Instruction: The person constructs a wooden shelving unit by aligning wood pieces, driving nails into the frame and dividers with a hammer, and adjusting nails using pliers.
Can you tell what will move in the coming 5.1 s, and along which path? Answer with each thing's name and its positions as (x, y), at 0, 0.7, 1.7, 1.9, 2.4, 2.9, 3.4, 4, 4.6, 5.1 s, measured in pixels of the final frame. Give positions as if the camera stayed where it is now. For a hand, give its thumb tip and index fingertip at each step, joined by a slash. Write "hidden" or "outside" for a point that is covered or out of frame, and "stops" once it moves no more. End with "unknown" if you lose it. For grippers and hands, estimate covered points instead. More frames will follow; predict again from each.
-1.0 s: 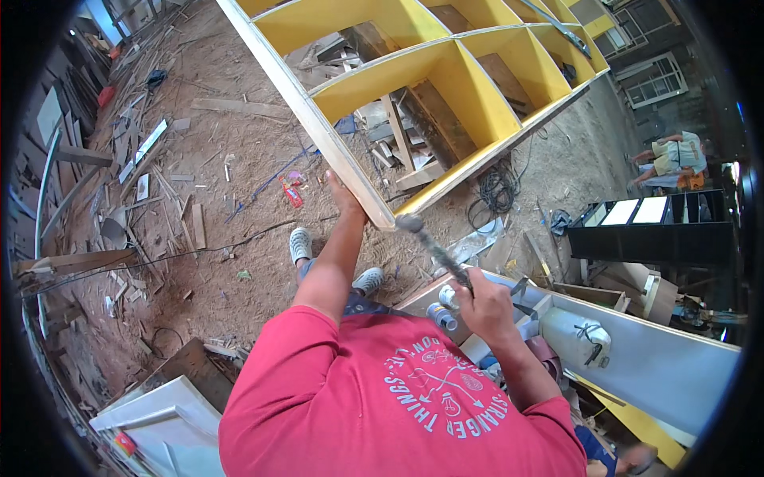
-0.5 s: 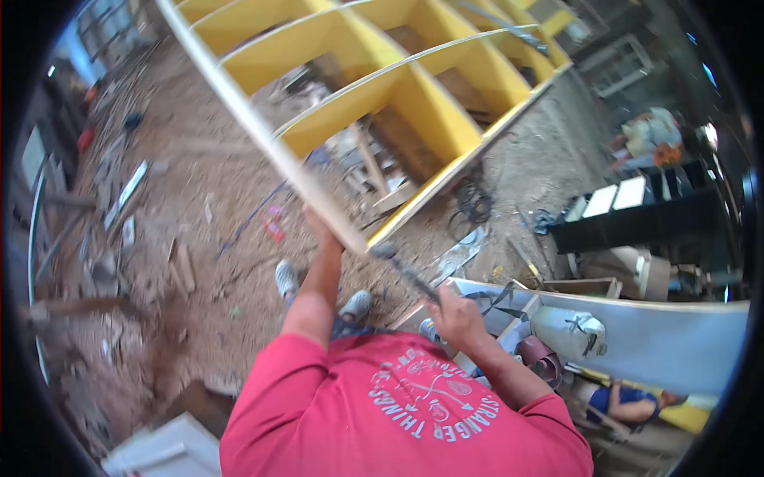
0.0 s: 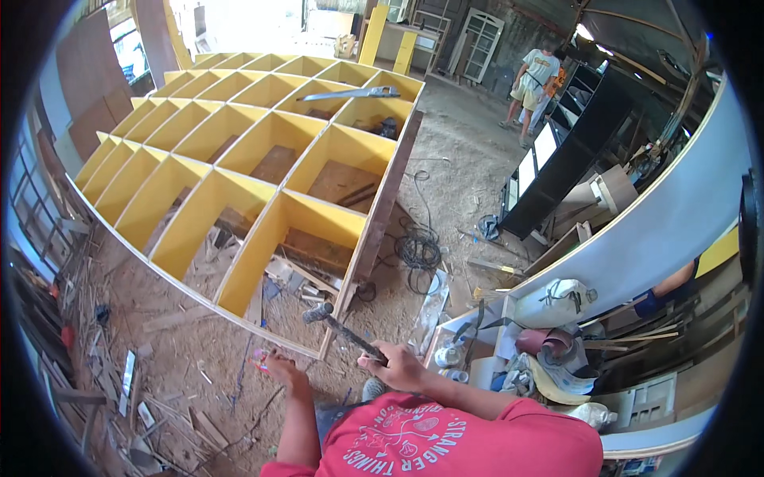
claw hammer with dark handle: (344, 332) (312, 309) (322, 295) (321, 282) (335, 267) (254, 262) (173, 294) (144, 370) (158, 437) (214, 359)
left hand: (268, 353)/(272, 348) (317, 343)/(317, 324) (299, 324)/(297, 325) (251, 293)/(249, 296) (253, 286)/(253, 276) (261, 275)/(255, 272) (245, 275)/(243, 272) (119, 396)/(118, 387) (144, 456)/(140, 449) (172, 336)/(177, 327)
right hand: (362, 362)/(370, 357) (327, 353)/(332, 338) (319, 340)/(326, 337) (316, 324)/(315, 329) (332, 303)/(333, 299) (262, 293)/(263, 282) (191, 328)/(192, 316) (167, 385)/(169, 378) (180, 440)/(180, 432) (236, 389)/(237, 374)

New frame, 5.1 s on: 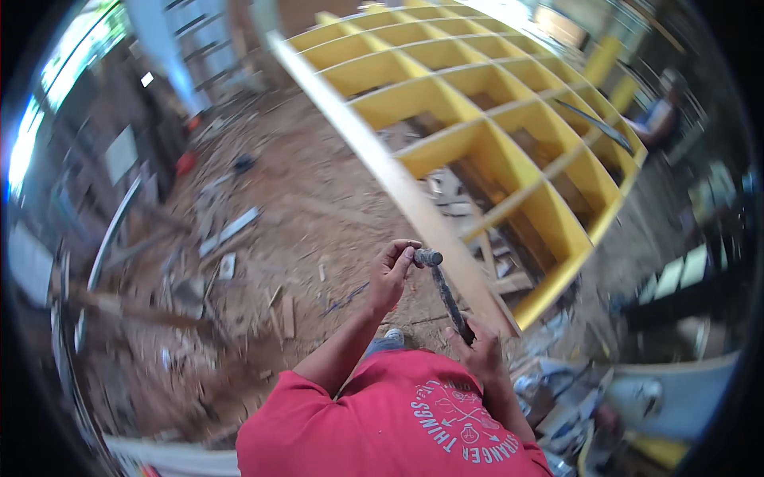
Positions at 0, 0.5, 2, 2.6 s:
claw hammer with dark handle: (444, 292) (535, 336) (468, 382) (482, 366)
left hand: (411, 248)/(419, 243) (524, 288)/(528, 287) (490, 329)/(493, 321) (487, 330)/(489, 322)
right hand: (451, 330)/(458, 316) (516, 372)/(513, 367) (450, 383)/(442, 383) (464, 369)/(451, 368)

